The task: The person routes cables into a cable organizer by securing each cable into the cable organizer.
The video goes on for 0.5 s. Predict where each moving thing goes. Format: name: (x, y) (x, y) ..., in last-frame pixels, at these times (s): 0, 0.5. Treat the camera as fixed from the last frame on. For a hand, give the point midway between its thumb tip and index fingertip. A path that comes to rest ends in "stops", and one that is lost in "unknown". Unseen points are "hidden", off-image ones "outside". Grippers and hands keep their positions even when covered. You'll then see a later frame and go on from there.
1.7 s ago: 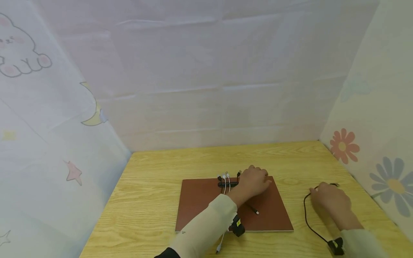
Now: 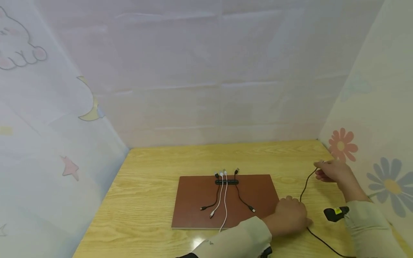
left hand: (311, 220) (309, 209)

